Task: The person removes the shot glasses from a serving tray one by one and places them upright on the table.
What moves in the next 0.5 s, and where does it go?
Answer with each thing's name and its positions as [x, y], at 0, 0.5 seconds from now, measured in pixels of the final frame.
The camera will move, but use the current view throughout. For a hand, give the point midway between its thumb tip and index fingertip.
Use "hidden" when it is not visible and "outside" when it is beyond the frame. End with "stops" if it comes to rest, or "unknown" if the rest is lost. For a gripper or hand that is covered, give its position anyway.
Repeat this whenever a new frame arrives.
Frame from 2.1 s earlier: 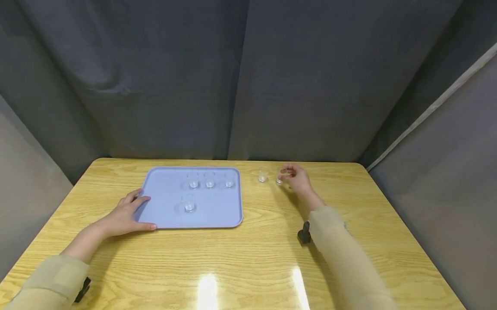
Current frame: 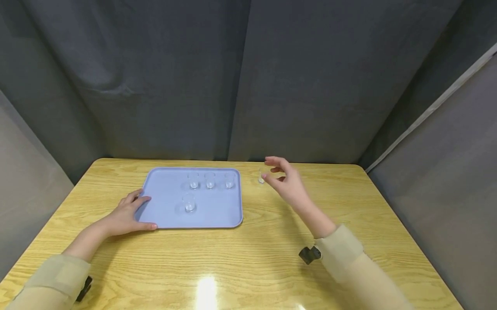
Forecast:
right hand: [270, 167] [247, 181]

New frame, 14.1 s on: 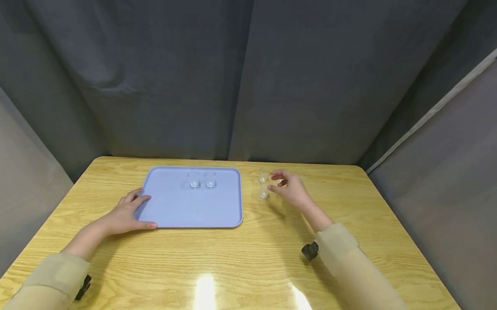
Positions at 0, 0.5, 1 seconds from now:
right hand: [276, 179] [267, 173] unknown

